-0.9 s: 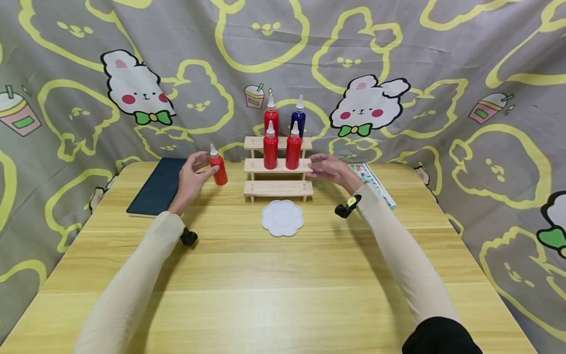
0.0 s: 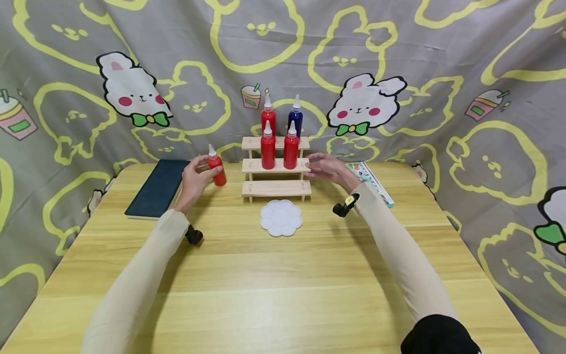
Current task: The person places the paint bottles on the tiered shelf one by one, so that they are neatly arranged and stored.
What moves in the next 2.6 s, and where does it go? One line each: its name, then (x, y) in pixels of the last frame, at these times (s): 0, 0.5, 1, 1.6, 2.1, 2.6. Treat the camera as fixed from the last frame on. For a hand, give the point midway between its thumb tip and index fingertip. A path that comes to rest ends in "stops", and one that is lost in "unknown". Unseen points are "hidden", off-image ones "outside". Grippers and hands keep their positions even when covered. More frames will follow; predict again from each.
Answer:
red paint bottle: (217, 168) (216, 165) (219, 161) (239, 163) (255, 168) (272, 172)
left hand: (214, 161) (214, 157) (217, 153) (236, 153) (254, 158) (273, 161)

